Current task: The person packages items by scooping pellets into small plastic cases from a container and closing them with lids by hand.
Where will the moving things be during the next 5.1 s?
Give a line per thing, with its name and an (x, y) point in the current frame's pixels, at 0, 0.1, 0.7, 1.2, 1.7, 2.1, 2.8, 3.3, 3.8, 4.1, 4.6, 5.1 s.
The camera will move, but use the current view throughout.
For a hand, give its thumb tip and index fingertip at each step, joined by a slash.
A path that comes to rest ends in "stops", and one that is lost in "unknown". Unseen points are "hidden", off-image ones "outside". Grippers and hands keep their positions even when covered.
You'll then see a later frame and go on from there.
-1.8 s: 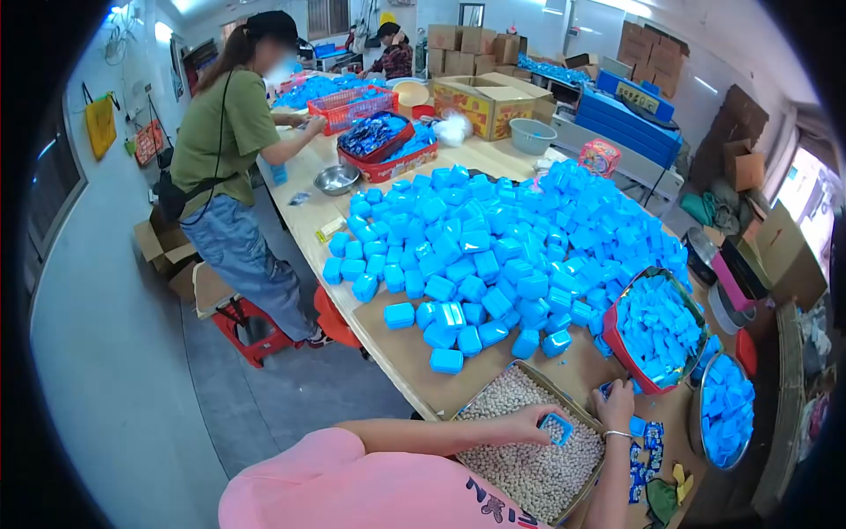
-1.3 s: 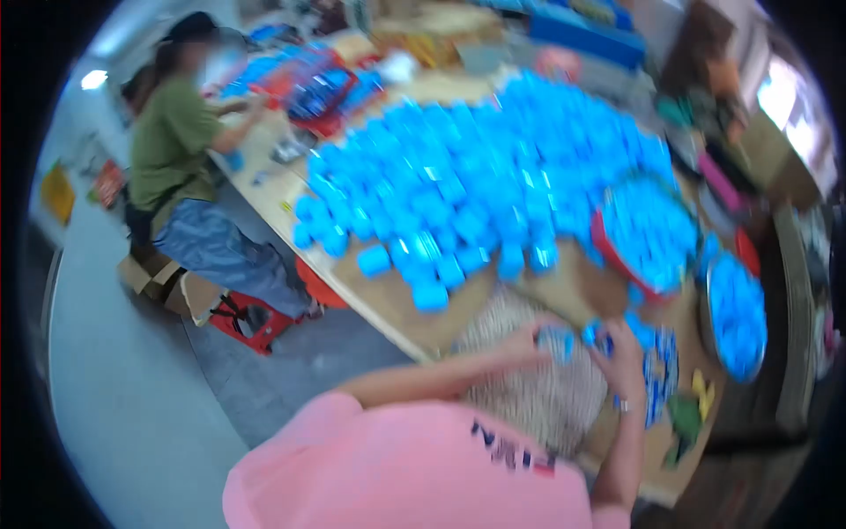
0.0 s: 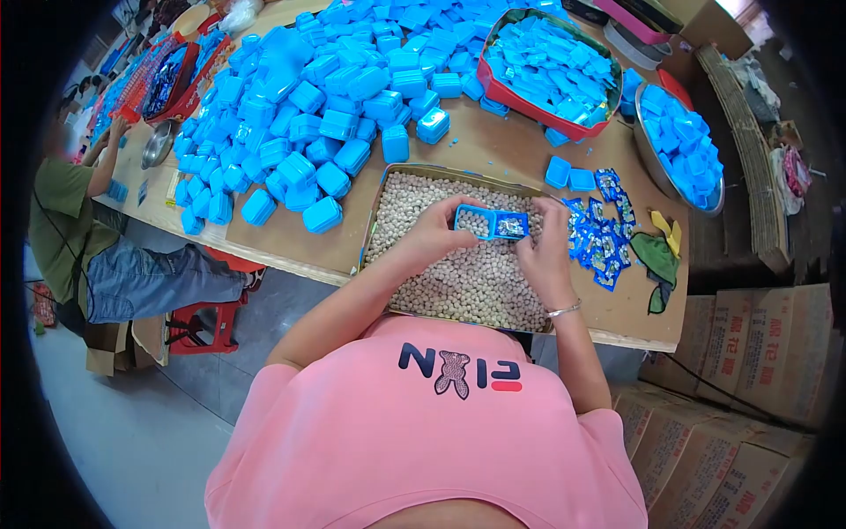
blue plastic case shell: (473, 224) (474, 223) (476, 225) (478, 223) (483, 233) (487, 239) (485, 235) (483, 228) (483, 226) (481, 225) (482, 229) (488, 226)
blue plastic inner tray: (510, 226) (508, 226) (510, 235) (518, 217) (495, 231) (498, 234) (496, 229) (503, 218) (494, 221) (494, 220) (495, 228) (489, 240)
small blue printed sachet: (510, 227) (509, 227) (511, 237) (504, 235) (496, 233) (498, 235) hidden hidden hidden hidden (493, 232) (489, 241)
left hand: (476, 243)/(484, 212) (478, 244)/(485, 214) (478, 244)/(487, 211) (480, 241)/(489, 205) (489, 252)/(497, 219) (493, 264)/(502, 234) (494, 255)/(502, 225) (490, 246)/(498, 221) (490, 245)/(497, 223) (488, 245)/(496, 219) (483, 245)/(496, 213) (479, 240)/(492, 211)
right hand: (531, 237)/(533, 206) (529, 240)/(531, 219) (506, 248)/(510, 232) (515, 239)/(512, 224) (500, 255)/(492, 237) (501, 260)/(493, 243) (505, 253)/(502, 234) (513, 238)/(509, 220) (507, 238)/(499, 222) (502, 242)/(498, 222) (503, 248)/(496, 229) (503, 244)/(508, 218)

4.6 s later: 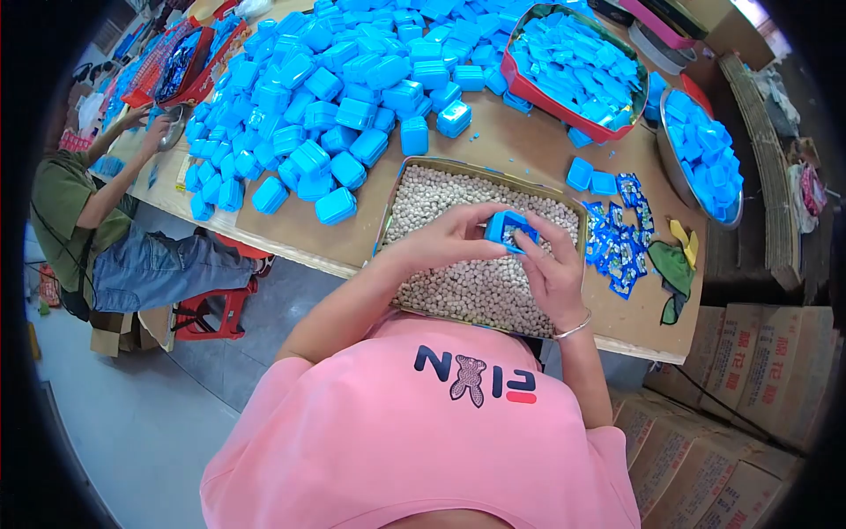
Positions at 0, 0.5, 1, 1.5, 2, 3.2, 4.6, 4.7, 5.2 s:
blue plastic case shell: (502, 231) (509, 228) (496, 231) (490, 226) (479, 212) (485, 219) (491, 235) stops
blue plastic inner tray: (517, 231) (509, 242) (498, 236) (491, 226) (480, 212) (486, 219) hidden hidden hidden
small blue printed sachet: (514, 235) (509, 244) (496, 234) (491, 226) (480, 211) (486, 219) hidden hidden hidden
blue plastic lid with handle tab: hidden hidden hidden hidden (523, 209) (522, 225) (499, 232) stops
left hand: (504, 249)/(518, 215) (499, 242)/(514, 212) (504, 241)/(510, 220) (499, 225)/(504, 213) (490, 218)/(492, 198) (501, 229)/(505, 208) (508, 259)/(514, 223) unknown
right hand: (524, 252)/(518, 233) (523, 248)/(530, 221) (509, 250)/(516, 232) (591, 85)/(596, 80) (540, 209)/(542, 200) (531, 244)/(537, 225) (519, 255)/(510, 227) stops

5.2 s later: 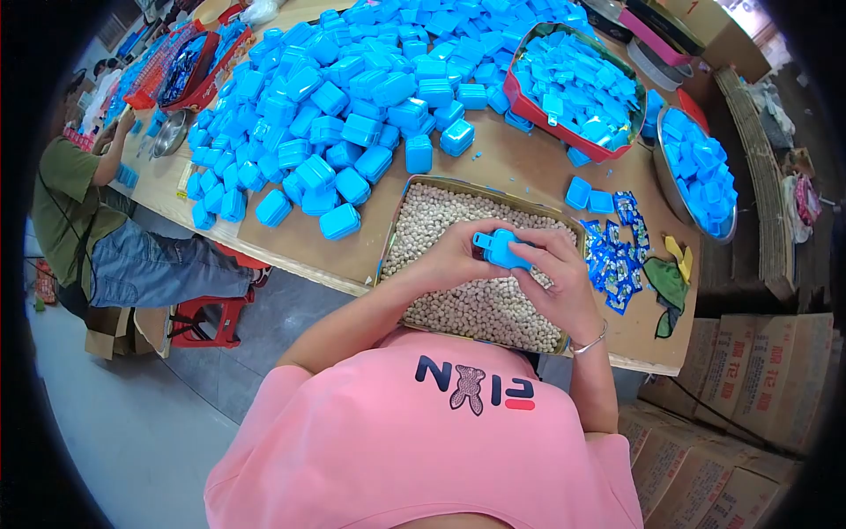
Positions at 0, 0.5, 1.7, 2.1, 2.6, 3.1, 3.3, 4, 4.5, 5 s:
blue plastic case shell: (493, 250) (503, 255) (497, 249) (495, 255) (495, 247) (491, 244) (496, 249) (483, 259) (456, 173) (441, 152)
blue plastic lid with handle tab: (504, 249) (509, 251) (500, 245) (498, 251) (497, 242) (493, 241) (498, 247) (484, 256) (457, 170) (442, 149)
left hand: (509, 274)/(517, 237) (508, 275)/(518, 235) (512, 273)/(517, 221) (510, 277)/(512, 232) (515, 269)/(510, 218) (497, 259)/(500, 221) (502, 271)/(514, 226) (497, 267)/(509, 229) (477, 179)/(463, 146) (455, 153)/(448, 124)
right hand: (522, 270)/(516, 246) (522, 259)/(526, 229) (491, 268)/(514, 235) (487, 277)/(508, 248) (490, 272)/(514, 243) (500, 267)/(503, 248) (509, 270)/(503, 261) (504, 262)/(505, 260) (534, 244)/(542, 247) (585, 196)/(587, 203)

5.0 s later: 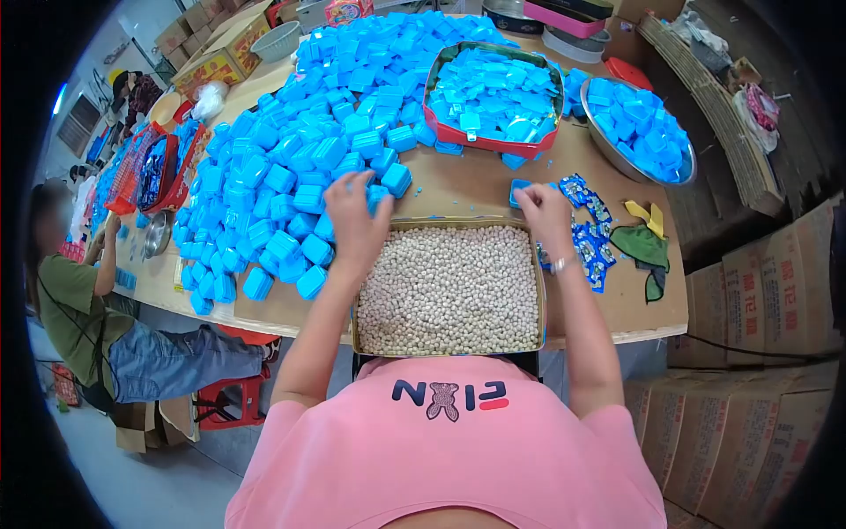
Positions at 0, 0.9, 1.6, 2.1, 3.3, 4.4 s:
blue plastic case shell: (520, 194) (399, 267) (431, 288) (430, 290) (426, 269) (416, 246)
left hand: (384, 197)/(370, 174) (396, 281)/(391, 251) (429, 306)/(430, 272) (430, 304)/(428, 274) (432, 272)/(430, 255) (412, 244)/(414, 230)
right hand: (517, 193)/(523, 199) (441, 329)/(438, 302) (455, 293)/(447, 278) (464, 302)/(457, 292) (483, 304)/(481, 299) (544, 190)/(544, 184)

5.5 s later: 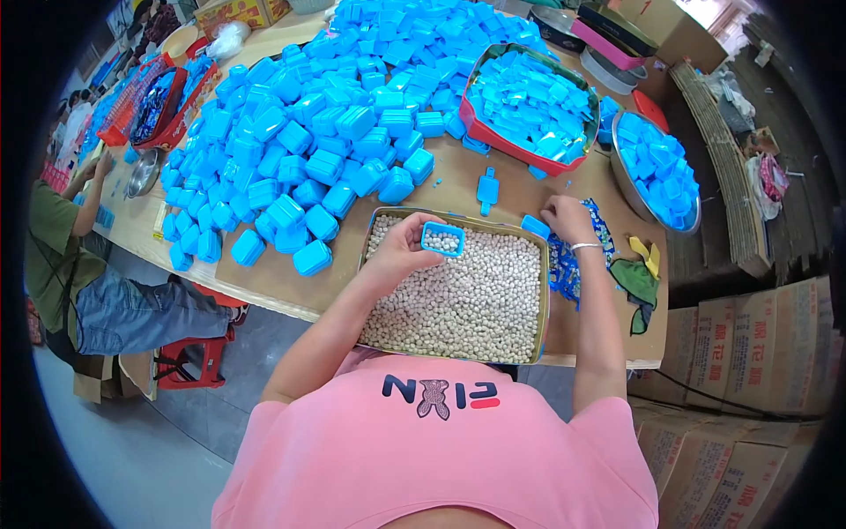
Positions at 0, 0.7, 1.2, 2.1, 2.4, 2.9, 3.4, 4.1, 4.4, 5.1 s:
blue plastic inner tray: (538, 171) (538, 171) (519, 184) (472, 218) (457, 246) (450, 249) stops
right hand: (545, 213)/(548, 208) (487, 173)/(487, 160) (469, 155)/(474, 145) (478, 233)/(473, 218) (463, 268)/(449, 233) (460, 267)/(462, 234) (515, 205)/(514, 198) (586, 220)/(592, 213) (589, 214)/(592, 207) (583, 212)/(579, 198)

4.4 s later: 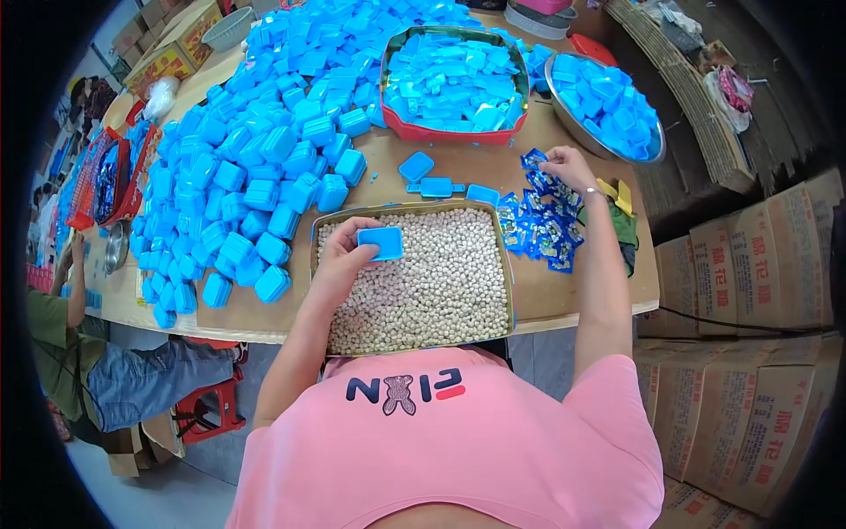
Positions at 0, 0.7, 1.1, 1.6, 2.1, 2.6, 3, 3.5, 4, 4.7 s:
blue plastic lid with handle tab: (436, 188) (436, 188) (436, 188) (436, 188) (433, 186) (428, 254) (442, 256) (387, 253) stops
small blue printed sachet: (534, 161) (535, 163) (490, 187) (390, 245) (370, 244) (377, 233) (386, 243) hidden hidden hidden
left hand: (377, 248)/(379, 227) (377, 252)/(381, 230) (377, 254)/(381, 225) (395, 266)/(388, 226) (378, 243)/(372, 230) (381, 258)/(375, 216) (390, 267)/(385, 225) (398, 276)/(396, 234) (392, 273)/(393, 235) (386, 262)/(392, 231)
right hand: (539, 167)/(542, 159) (534, 166)/(527, 153) (521, 160)/(516, 138) (395, 239)/(392, 211) (443, 188)/(444, 176) (444, 258)/(439, 245) (453, 270)/(452, 249) (405, 271)/(397, 249) (403, 268)/(398, 251) (413, 247)/(417, 240)

